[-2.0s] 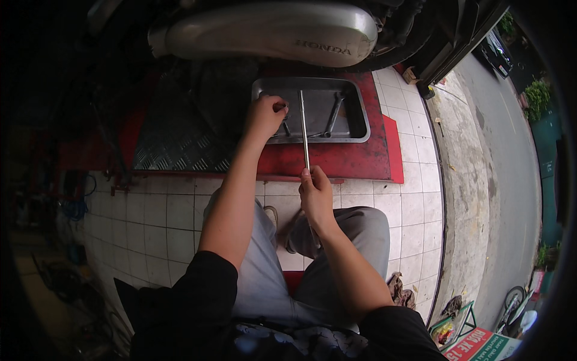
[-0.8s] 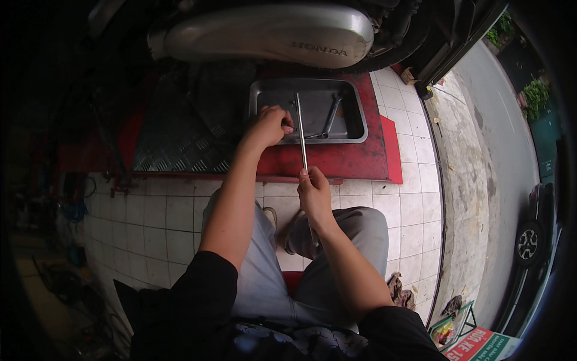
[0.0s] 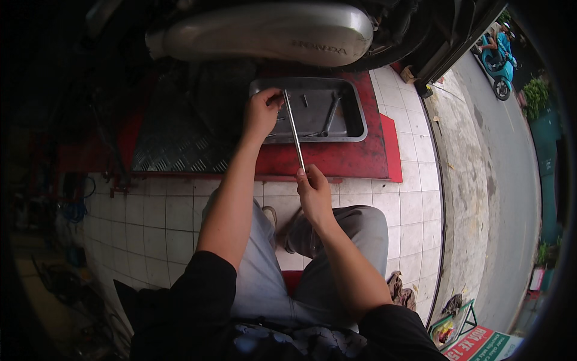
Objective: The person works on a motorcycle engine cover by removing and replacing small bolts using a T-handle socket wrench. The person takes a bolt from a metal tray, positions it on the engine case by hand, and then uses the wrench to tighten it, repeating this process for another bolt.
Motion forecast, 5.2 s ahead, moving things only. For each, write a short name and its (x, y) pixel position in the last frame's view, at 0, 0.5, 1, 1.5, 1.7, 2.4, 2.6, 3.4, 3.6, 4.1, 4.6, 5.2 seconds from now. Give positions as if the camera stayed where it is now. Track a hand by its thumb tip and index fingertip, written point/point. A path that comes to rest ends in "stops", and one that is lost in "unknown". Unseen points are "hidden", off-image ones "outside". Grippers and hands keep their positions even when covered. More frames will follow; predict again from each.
T-handle socket wrench: (300, 161) (304, 160) (304, 161) (305, 161) (302, 162) (299, 163) (319, 159) (301, 160) (301, 161) (297, 162) (307, 160) (307, 160)
small metal socket: (284, 94) (296, 91) (299, 93) (300, 92) (293, 94) (292, 95) (327, 84) (292, 93) (297, 92) (283, 98) (278, 110) (279, 113)
left hand: (283, 98)/(285, 93) (286, 98)/(288, 95) (283, 92)/(282, 88) (279, 91)/(279, 88) (278, 90)/(279, 88) (279, 92)/(280, 90) (278, 91)/(279, 89) (276, 92)/(277, 90) (276, 92)/(279, 90) (274, 94)/(277, 90) (285, 118)/(282, 108) (275, 131)/(271, 128)
right hand: (302, 169)/(301, 176) (302, 169)/(299, 176) (301, 169)/(297, 177) (302, 169)/(300, 176) (302, 169)/(300, 179) (303, 170)/(300, 178) (313, 166)/(308, 173) (299, 166)/(298, 176) (298, 167)/(297, 176) (297, 168)/(298, 177) (305, 168)/(303, 176) (305, 166)/(302, 172)

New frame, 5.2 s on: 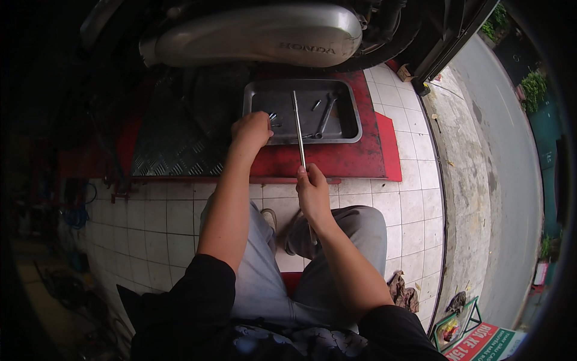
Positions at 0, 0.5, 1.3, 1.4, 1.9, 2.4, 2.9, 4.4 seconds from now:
small metal socket: hidden (272, 98) (296, 88) (277, 100) (287, 91) (296, 87) (290, 98) (289, 92)
left hand: (270, 133)/(266, 131) (270, 101)/(273, 97) (274, 95)/(275, 95) (270, 96)/(272, 95) (281, 101)/(281, 96) (279, 102)/(280, 99) (275, 99)/(278, 99) (278, 96)/(280, 95)

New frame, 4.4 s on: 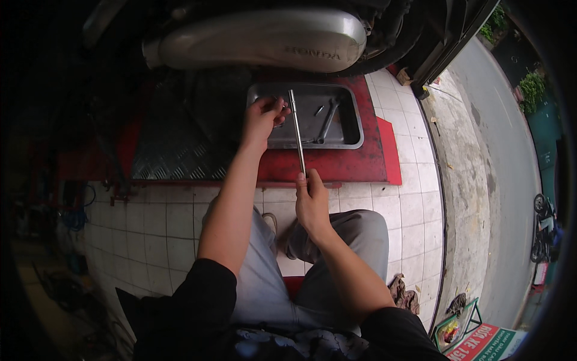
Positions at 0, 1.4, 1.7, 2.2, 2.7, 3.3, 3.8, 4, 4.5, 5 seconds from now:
T-handle socket wrench: (301, 166) (306, 167) (300, 169) (292, 169) (248, 170) (221, 152) (212, 141) (211, 150) stops
small metal socket: (292, 97) (302, 99) (288, 104) (277, 108) (220, 95) (193, 99) (196, 90) (193, 99) stops
left hand: (281, 101)/(282, 100) (278, 101)/(279, 102) (279, 102)/(281, 102) (282, 120)/(279, 118) (240, 98)/(255, 98) (202, 118)/(227, 111) (150, 180)/(176, 157) (144, 204)/(168, 178) (166, 191)/(175, 181) (175, 195)/(182, 186)
right hand: (302, 174)/(301, 182) (304, 176)/(303, 184) (298, 176)/(299, 185) (293, 178)/(289, 188) (253, 172)/(244, 179) (226, 136)/(215, 148) (217, 130)/(207, 140) (224, 129)/(213, 135) (218, 124)/(199, 126) (217, 119)/(200, 123)

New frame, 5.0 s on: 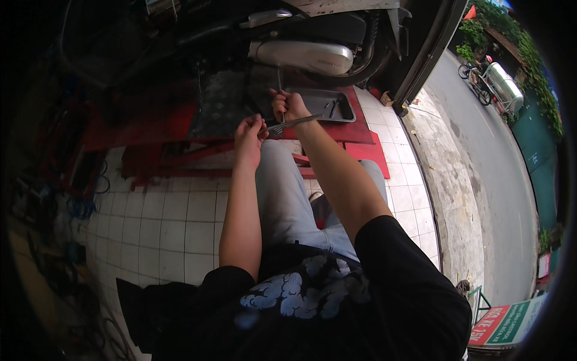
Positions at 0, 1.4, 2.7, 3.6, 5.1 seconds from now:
T-handle socket wrench: (281, 99) (275, 97) (274, 98) (268, 99) (275, 98)
left hand: (259, 116)/(261, 116) (261, 100)/(270, 122) (245, 104)/(264, 122) (278, 110)/(271, 123) (284, 113)/(277, 124)
right hand: (280, 90)/(272, 89) (399, 194)/(394, 192) (394, 191)/(388, 189) (391, 190)/(386, 189) (377, 185)/(376, 186)

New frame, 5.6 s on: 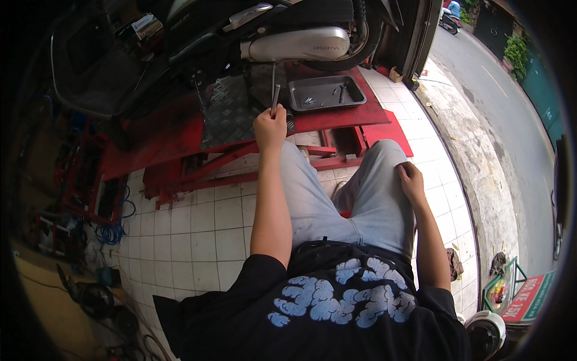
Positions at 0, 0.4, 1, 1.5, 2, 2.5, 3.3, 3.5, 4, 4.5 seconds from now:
T-handle socket wrench: (273, 94) (262, 99) (271, 94) (276, 97) (275, 93) (279, 95) (279, 93) (285, 94) (283, 88) (281, 87)
left hand: (279, 104)/(277, 121) (240, 122)/(247, 136) (278, 104)/(275, 119) (290, 117)/(283, 127) (283, 103)/(281, 128) (263, 109)/(282, 120) (266, 109)/(278, 98) (259, 124)/(269, 120) (278, 94)/(300, 100) (287, 111)/(293, 107)
right hand: (400, 166)/(400, 167) (400, 166)/(399, 166) (400, 166)/(401, 166) (399, 167)/(399, 166) (399, 166)/(399, 166) (400, 166)/(400, 165) (313, 101)/(311, 107) (315, 92)/(315, 100) (301, 84)/(307, 89) (281, 118)/(277, 108)

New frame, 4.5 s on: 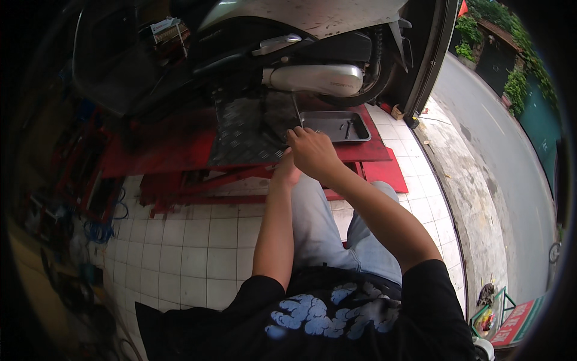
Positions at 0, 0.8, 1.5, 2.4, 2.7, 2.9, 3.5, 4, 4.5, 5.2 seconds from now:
T-handle socket wrench: (298, 118) (298, 119) (295, 119) (304, 120) (303, 125) (305, 128) (305, 128) (303, 112) (302, 124) (300, 123)
left hand: (300, 141)/(305, 138) (294, 130)/(304, 130) (289, 131)/(298, 137) (306, 134)/(312, 140) (307, 147)/(313, 148) (307, 156)/(312, 154) (310, 144)/(319, 153) (316, 123)/(325, 138) (307, 126)/(321, 139) (303, 125)/(316, 138)
right hand: (296, 148)/(294, 138) (345, 154)/(352, 146) (344, 119)/(339, 122) (357, 137)/(340, 143) (330, 145)/(335, 144) (329, 149)/(336, 147) (331, 150)/(335, 150) (311, 140)/(311, 120) (322, 174)/(337, 153) (300, 163)/(318, 133)

